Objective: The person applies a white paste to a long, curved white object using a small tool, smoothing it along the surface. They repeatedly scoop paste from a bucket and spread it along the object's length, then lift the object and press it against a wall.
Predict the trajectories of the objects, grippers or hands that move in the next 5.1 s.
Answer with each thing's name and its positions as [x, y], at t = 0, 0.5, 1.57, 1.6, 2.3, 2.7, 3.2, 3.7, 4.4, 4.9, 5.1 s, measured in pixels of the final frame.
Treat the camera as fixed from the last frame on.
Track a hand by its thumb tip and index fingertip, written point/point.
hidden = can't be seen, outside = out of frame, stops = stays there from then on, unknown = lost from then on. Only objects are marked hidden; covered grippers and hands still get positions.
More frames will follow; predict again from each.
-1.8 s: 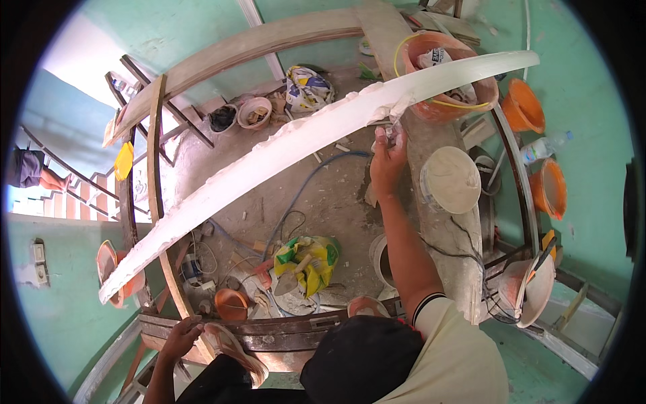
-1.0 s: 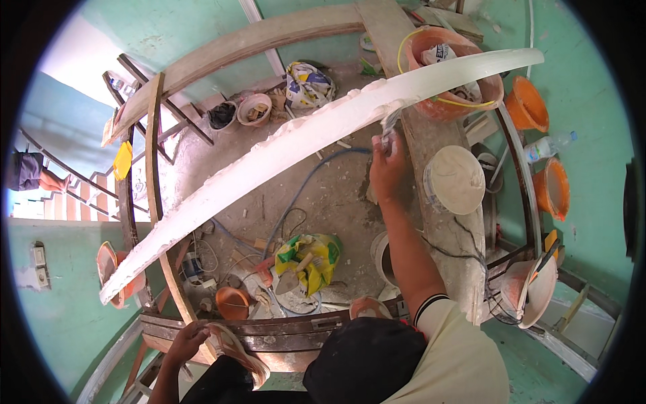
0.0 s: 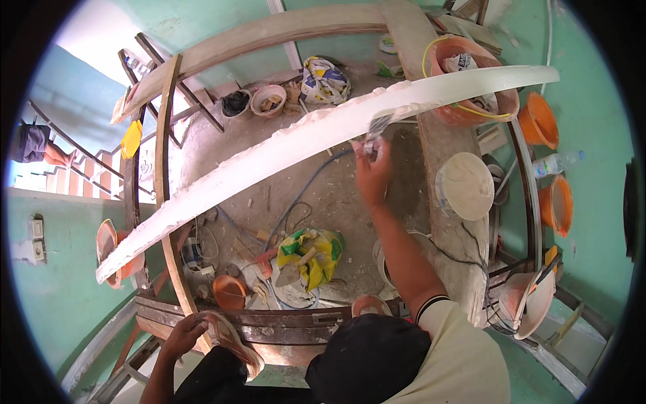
small putty knife: [376, 132] [373, 133] [323, 196] [326, 197] [458, 182] [459, 178] [458, 154] [376, 159] [309, 185] [325, 152] [306, 166]
left hand: [206, 325]/[206, 317] [206, 324]/[207, 316] [243, 318]/[245, 310] [252, 312]/[254, 304] [433, 218]/[427, 185] [435, 222]/[430, 189] [311, 324]/[323, 300] [204, 349]/[219, 314] [162, 339]/[179, 314] stops
right hand: [355, 146]/[370, 139] [344, 156]/[360, 147] [330, 213]/[339, 200] [344, 217]/[351, 203] [474, 181]/[474, 178] [470, 178]/[473, 181] [469, 175]/[465, 173] [361, 173]/[358, 168] [302, 195]/[317, 182] [305, 170]/[329, 159] [289, 185]/[309, 172]

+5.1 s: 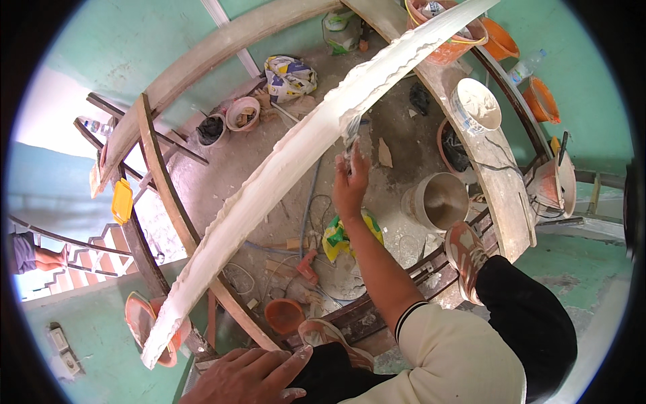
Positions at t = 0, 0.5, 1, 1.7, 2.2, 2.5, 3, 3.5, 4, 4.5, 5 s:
small putty knife: [349, 135] [373, 116] [350, 126] [337, 177] [381, 122] [383, 98] [476, 105] [481, 117] [471, 106] [462, 113] [351, 154]
left hand: [297, 397]/[305, 352] [299, 399]/[308, 355] [296, 395]/[307, 352] [323, 399]/[326, 355] [360, 383]/[359, 335] [386, 373]/[385, 322] [426, 254]/[418, 227] [473, 154]/[459, 125] [475, 154]/[461, 126] [392, 269]/[389, 256] [222, 293]/[214, 262]
right hand: [340, 160]/[354, 140] [362, 140]/[380, 124] [337, 154]/[356, 134] [343, 188]/[332, 186] [372, 145]/[389, 128] [371, 127]/[388, 108] [482, 119]/[477, 110] [487, 105]/[486, 106] [480, 98]/[479, 99] [479, 129]/[468, 124] [351, 174]/[342, 168]

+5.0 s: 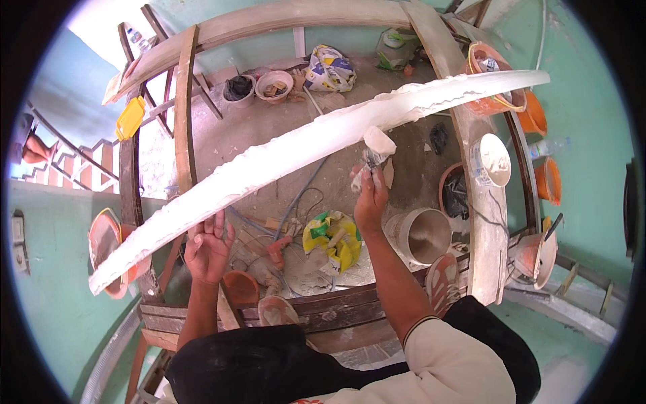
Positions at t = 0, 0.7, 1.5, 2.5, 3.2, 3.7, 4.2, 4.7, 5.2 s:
small putty knife: [373, 157] [323, 184] [319, 189] [269, 210] [498, 161] [493, 149] [482, 174] [308, 185] [276, 215]
left hand: [201, 238]/[205, 206] [195, 239]/[201, 206] [194, 240]/[203, 206] [195, 240]/[203, 207] [188, 241]/[192, 213] [189, 245]/[191, 216] [193, 241]/[196, 210] [199, 243]/[205, 214] [196, 243]/[205, 213]
right hand: [367, 173]/[360, 166] [324, 194]/[333, 180] [298, 199]/[307, 193] [282, 227]/[281, 217] [511, 161]/[511, 161] [497, 146]/[499, 147] [476, 172]/[470, 165] [300, 211]/[300, 198] [279, 227]/[284, 213]

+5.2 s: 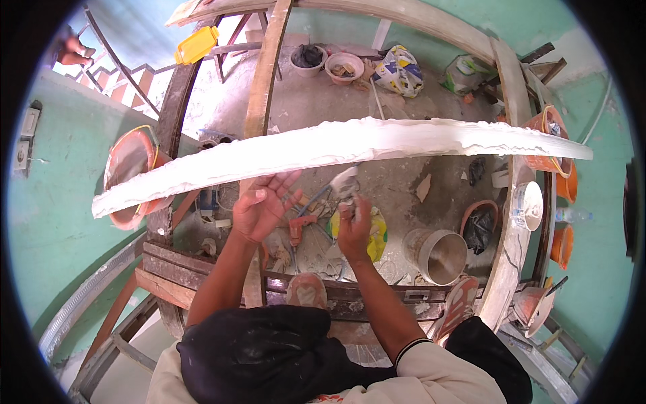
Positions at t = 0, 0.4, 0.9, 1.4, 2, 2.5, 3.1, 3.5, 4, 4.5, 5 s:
small putty knife: [346, 192] [326, 194] [351, 181] [336, 179] [491, 194] [537, 157] [535, 160] [503, 163] [534, 213] [547, 217] hidden
left hand: [263, 194]/[282, 164] [264, 194]/[282, 163] [250, 200]/[266, 170] [248, 201]/[262, 174] [263, 202]/[276, 170] [287, 195]/[307, 162] [290, 195]/[305, 164] [290, 196]/[308, 163] [312, 194]/[332, 165] [417, 255]/[420, 248] [508, 239]/[507, 213]
right hand: [345, 205]/[353, 193] [329, 207]/[338, 194] [337, 195]/[345, 186] [331, 192]/[338, 184] [478, 196]/[484, 190] [528, 162]/[530, 160] [520, 165]/[524, 167] [499, 162]/[496, 161] [536, 224]/[537, 216] [563, 219]/[562, 220] [533, 213]/[531, 214]

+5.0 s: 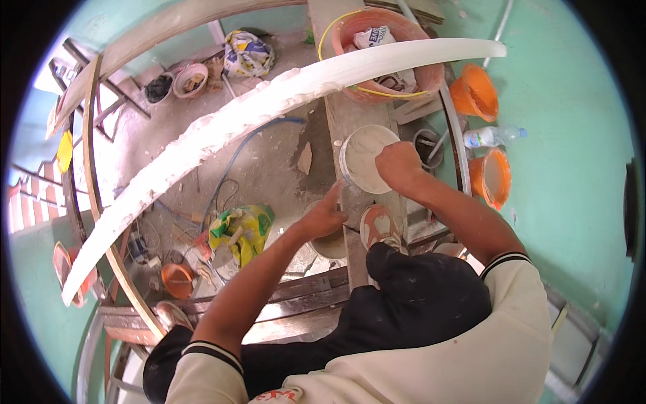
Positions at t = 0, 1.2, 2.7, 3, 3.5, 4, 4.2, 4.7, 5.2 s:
small putty knife: hidden [413, 145] [314, 30] [284, 53] [303, 52] [307, 33] [323, 42] [400, 21] [349, 28]
left hand: [344, 217]/[341, 181] [290, 129]/[293, 103] [242, 184]/[273, 89] [242, 188]/[272, 87] [233, 202]/[266, 81] [236, 201]/[266, 77] [236, 199]/[270, 75] [235, 201]/[268, 75] [237, 195]/[273, 73]
right hand: [389, 166]/[390, 167] [422, 156]/[415, 150] [371, 36]/[339, 37] [333, 68]/[313, 56] [322, 76]/[323, 53] [325, 78]/[322, 47] [334, 75]/[337, 46] [392, 47]/[391, 31] [392, 31]/[358, 27]

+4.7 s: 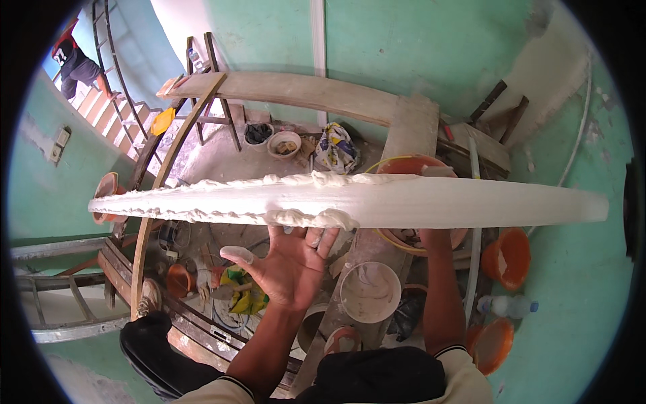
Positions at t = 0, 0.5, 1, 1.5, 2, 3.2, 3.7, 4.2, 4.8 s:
small putty knife: [438, 172] [388, 168] [422, 177] [413, 232] [398, 289] [363, 294] [394, 294] [459, 280] [479, 262]
left hand: [218, 254]/[277, 195] [221, 252]/[281, 195] [224, 249]/[281, 196] [224, 243]/[281, 193] [259, 237]/[304, 202] [303, 265]/[332, 282] [314, 246]/[340, 241] [363, 242]/[343, 222] [362, 234]/[341, 219]
right hand: [419, 197]/[429, 180] [422, 182]/[399, 169] [423, 203]/[434, 186] [440, 218]/[440, 205] [416, 295]/[418, 289] [380, 291]/[380, 287] [401, 298]/[399, 294] [453, 292]/[453, 284] [472, 271]/[472, 268]

